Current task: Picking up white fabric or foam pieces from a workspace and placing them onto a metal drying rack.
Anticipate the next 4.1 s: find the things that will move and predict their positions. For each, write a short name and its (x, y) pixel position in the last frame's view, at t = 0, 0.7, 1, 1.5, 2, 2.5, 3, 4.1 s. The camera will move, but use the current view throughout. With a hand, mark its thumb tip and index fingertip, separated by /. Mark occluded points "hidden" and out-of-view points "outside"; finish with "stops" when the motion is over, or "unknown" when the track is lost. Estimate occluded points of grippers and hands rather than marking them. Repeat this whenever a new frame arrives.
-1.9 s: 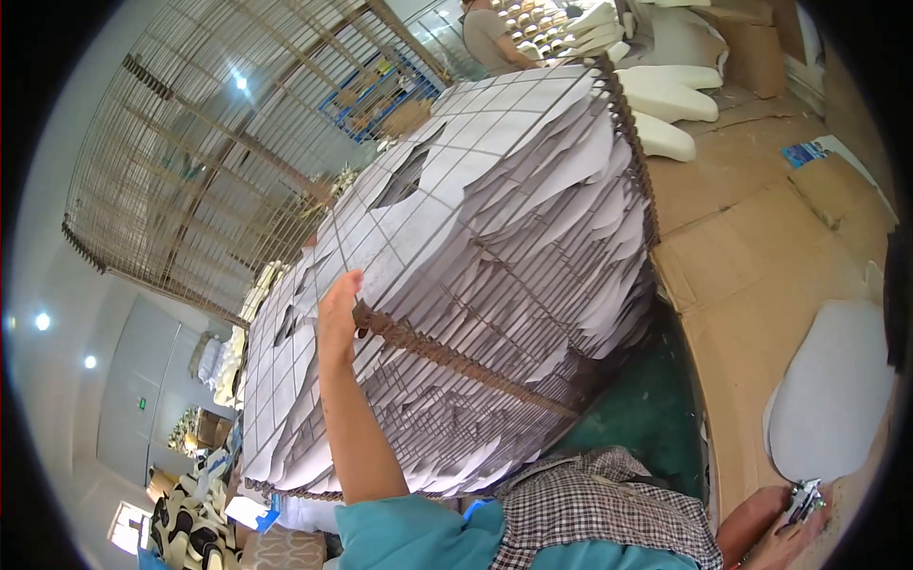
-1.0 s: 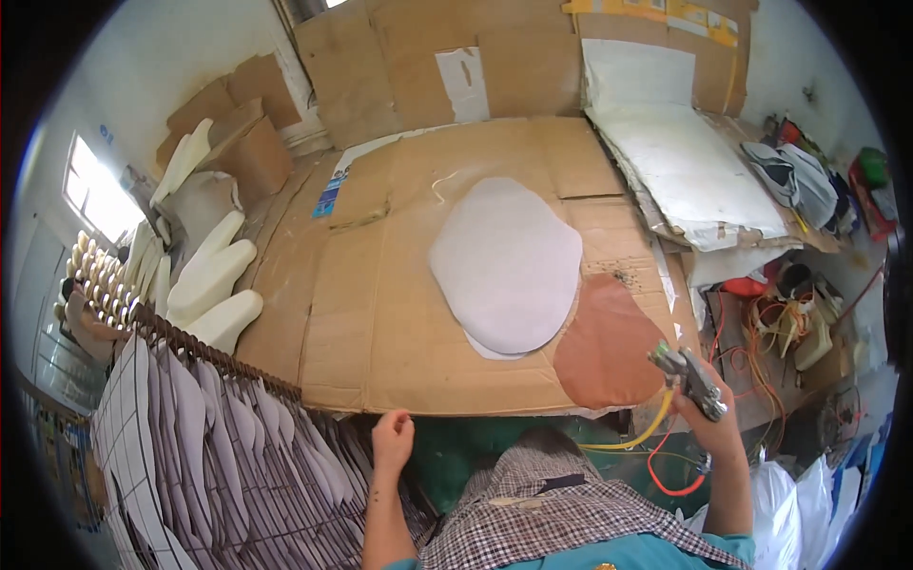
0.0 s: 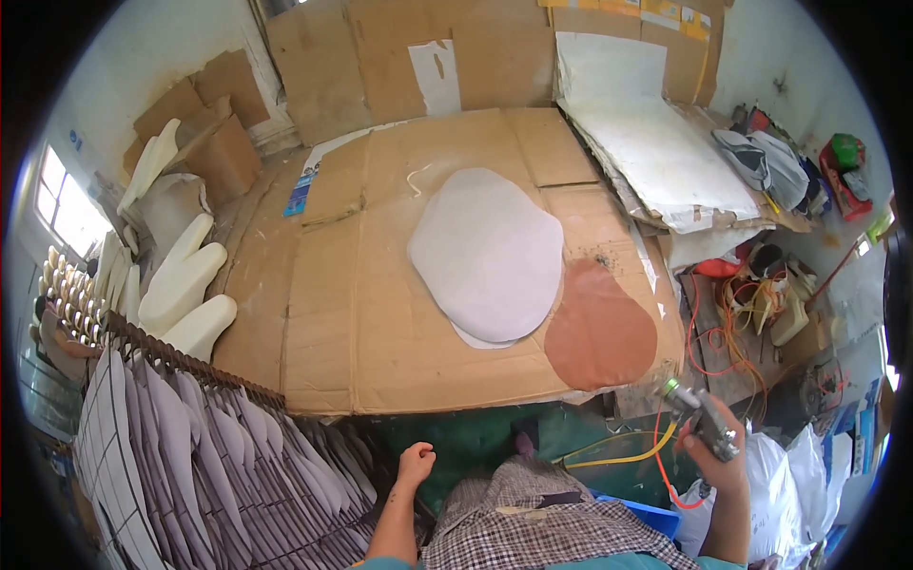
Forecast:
metal spray gun with hoses: (703, 418) (696, 342) (701, 372) (699, 393) (699, 377) (693, 377) (720, 370) (729, 400)
white-backed brown leather piece: (486, 255) (486, 255) (486, 255) (486, 255) (486, 256) (488, 255) (418, 274) (313, 404)
left hand: (432, 454)/(431, 448) (449, 424)/(447, 419) (447, 368)/(445, 364) (460, 327)/(449, 320) (462, 325)/(458, 329) (476, 323)/(469, 321) (331, 278)/(339, 256) (252, 349)/(254, 323)
right hand: (689, 438)/(696, 398) (680, 370)/(683, 331) (686, 397)/(689, 359) (693, 416)/(691, 378) (691, 399)/(688, 366) (686, 398)/(683, 364) (710, 393)/(707, 359) (713, 428)/(718, 392)

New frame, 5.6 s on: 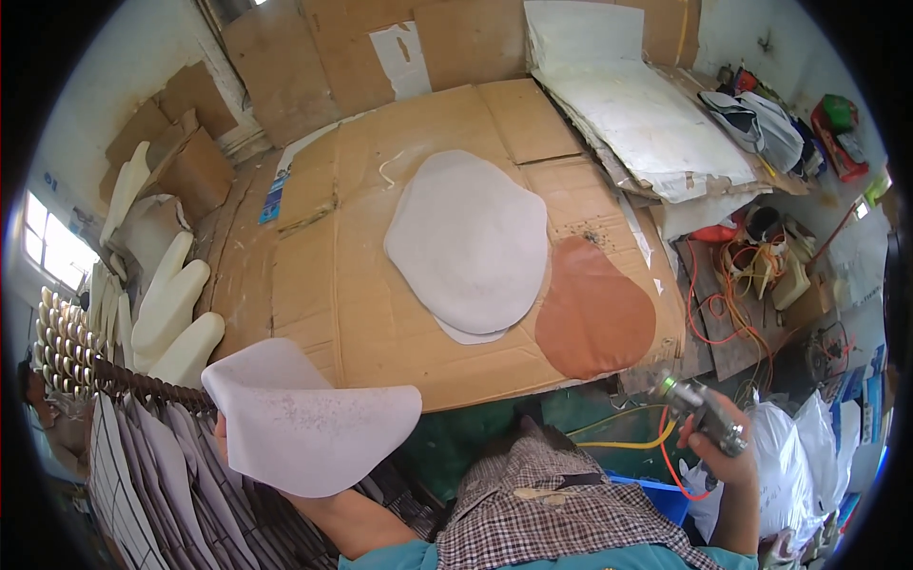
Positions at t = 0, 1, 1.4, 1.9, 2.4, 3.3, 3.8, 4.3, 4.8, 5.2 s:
metal spray gun with hoses: (703, 412) (716, 406) (701, 316) (570, 263) stops
white-backed brown leather piece: (307, 423) (310, 425) (325, 421) (301, 324) (125, 294) hidden (96, 511) stops
white-backed brown leather piece: (466, 242) (466, 242) (466, 242) (466, 242) (466, 242) (466, 242) (466, 242) (468, 234) (456, 297) (409, 287)
left hand: (251, 429)/(235, 399) (232, 423)/(243, 385) (233, 409)/(250, 378) (161, 276)/(169, 253) unknown
right hand: (693, 436)/(699, 389) (705, 426)/(709, 382) (689, 337)/(688, 303) (466, 290)/(444, 310) (193, 85)/(181, 80) unknown

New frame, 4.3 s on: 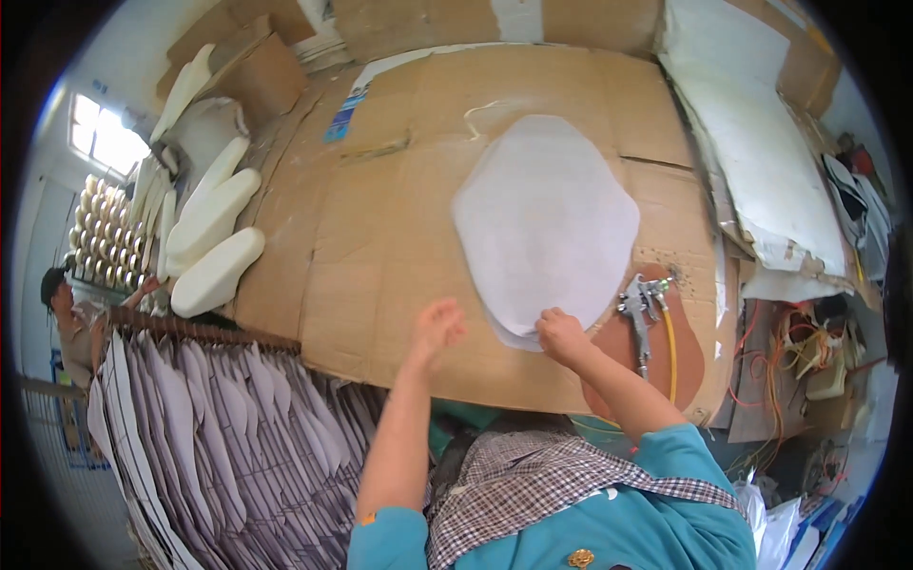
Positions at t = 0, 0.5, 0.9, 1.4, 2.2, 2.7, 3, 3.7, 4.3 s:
metal spray gun with hoses: (639, 306) (639, 306) (639, 306) (639, 306) (639, 306) (639, 306) (641, 298) (736, 412) (710, 505)
white-backed brown leather piece: (545, 228) (512, 295) (460, 281) (44, 349) (97, 430) (109, 425) stops
left hand: (457, 311)/(456, 305) (449, 363)/(442, 345) (356, 279)/(363, 261) unknown
right hand: (545, 337)/(546, 333) (579, 253)/(592, 236) (542, 186)/(546, 190) (98, 146)/(98, 143) (95, 293)/(99, 278) (577, 263)/(584, 239) (631, 333)/(642, 302) (711, 434)/(727, 389) (687, 512)/(712, 469)

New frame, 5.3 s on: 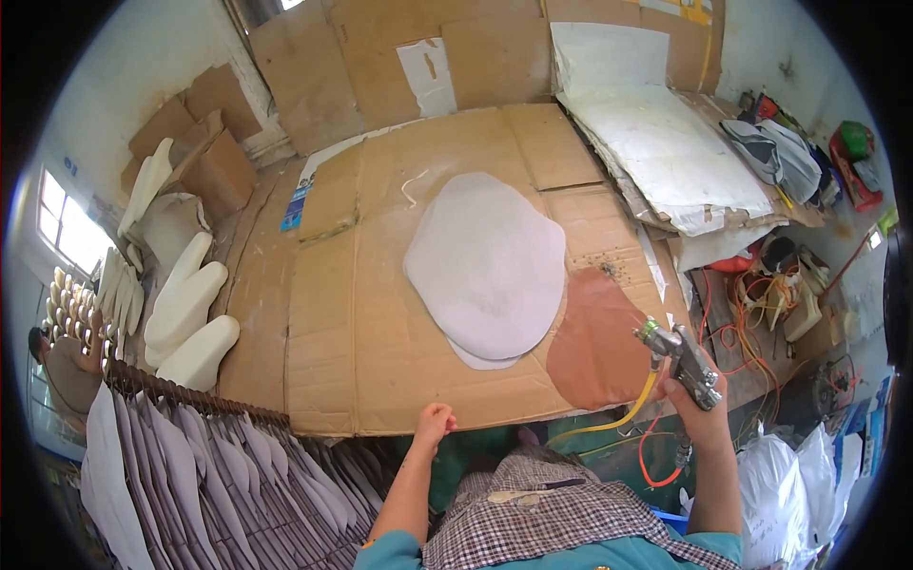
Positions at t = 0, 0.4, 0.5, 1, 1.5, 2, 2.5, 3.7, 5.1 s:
metal spray gun with hoses: (682, 359) (696, 384) (708, 393) (698, 439) (709, 407) (708, 394) (702, 387) (715, 407) (702, 454)
white-backed brown leather piece: (485, 265) (485, 265) (485, 265) (485, 265) (487, 266) (488, 263) (485, 262) (291, 421) (291, 449)
left hand: (448, 407)/(451, 411) (457, 383)/(458, 387) (461, 378)/(461, 381) (451, 369)/(452, 371) (464, 342)/(451, 339) (464, 336)/(460, 337) (475, 333)/(465, 335) (191, 437)/(191, 402) (178, 468)/(175, 431)
right hand: (666, 388)/(671, 347) (680, 412)/(688, 370) (689, 421)/(696, 380) (685, 465)/(686, 426) (696, 435)/(699, 394) (694, 424)/(693, 383) (691, 413)/(692, 378) (699, 438)/(706, 398) (695, 475)/(701, 430)

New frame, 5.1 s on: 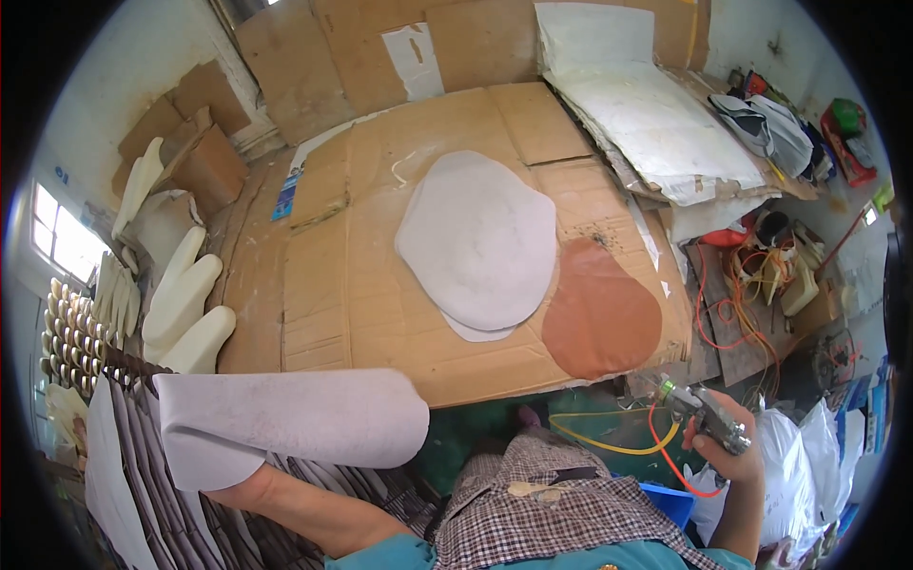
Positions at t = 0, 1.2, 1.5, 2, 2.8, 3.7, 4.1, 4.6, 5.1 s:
metal spray gun with hoses: (706, 413) (707, 389) (721, 417) (630, 258) hidden hidden (581, 277) stops
white-backed brown leather piece: (285, 420) (279, 400) (276, 424) (317, 395) hidden hidden hidden hidden hidden
white-backed brown leather piece: (476, 241) (476, 241) (476, 241) (476, 241) (476, 241) (476, 241) (476, 241) (476, 241) (480, 260)
left hand: (174, 450)/(171, 413) (176, 423)/(172, 386) (187, 407)/(189, 366) (218, 391)/(204, 354) unknown
right hand: (700, 438)/(704, 392) (695, 410)/(702, 362) (703, 442)/(711, 396) (626, 272)/(636, 248) unknown

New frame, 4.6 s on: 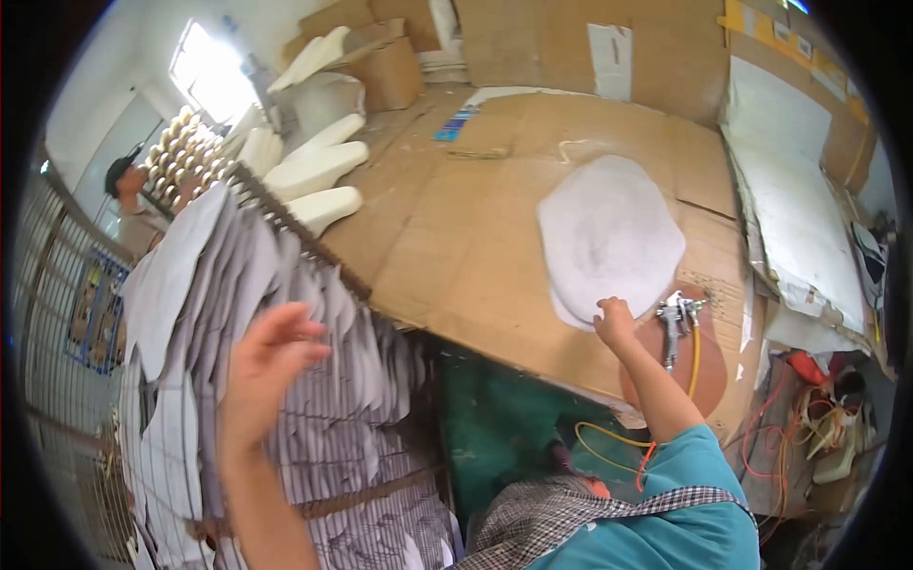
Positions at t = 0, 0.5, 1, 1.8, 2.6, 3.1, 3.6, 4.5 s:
metal spray gun with hoses: (673, 319) (673, 319) (673, 319) hidden hidden (680, 319) (707, 341) (725, 408)
white-backed brown leather piece: (611, 239) (606, 254) (565, 322) (143, 548) outside outside hidden hidden
left hand: (299, 350)/(298, 311) (549, 348)/(551, 348) (519, 375)/(514, 362) unknown
right hand: (595, 316)/(597, 307) (579, 342)/(582, 341) (637, 276)/(640, 272) (90, 398)/(87, 370) (491, 335)/(486, 327) (664, 351)/(683, 321) (696, 352)/(710, 330) (701, 439)/(722, 408)

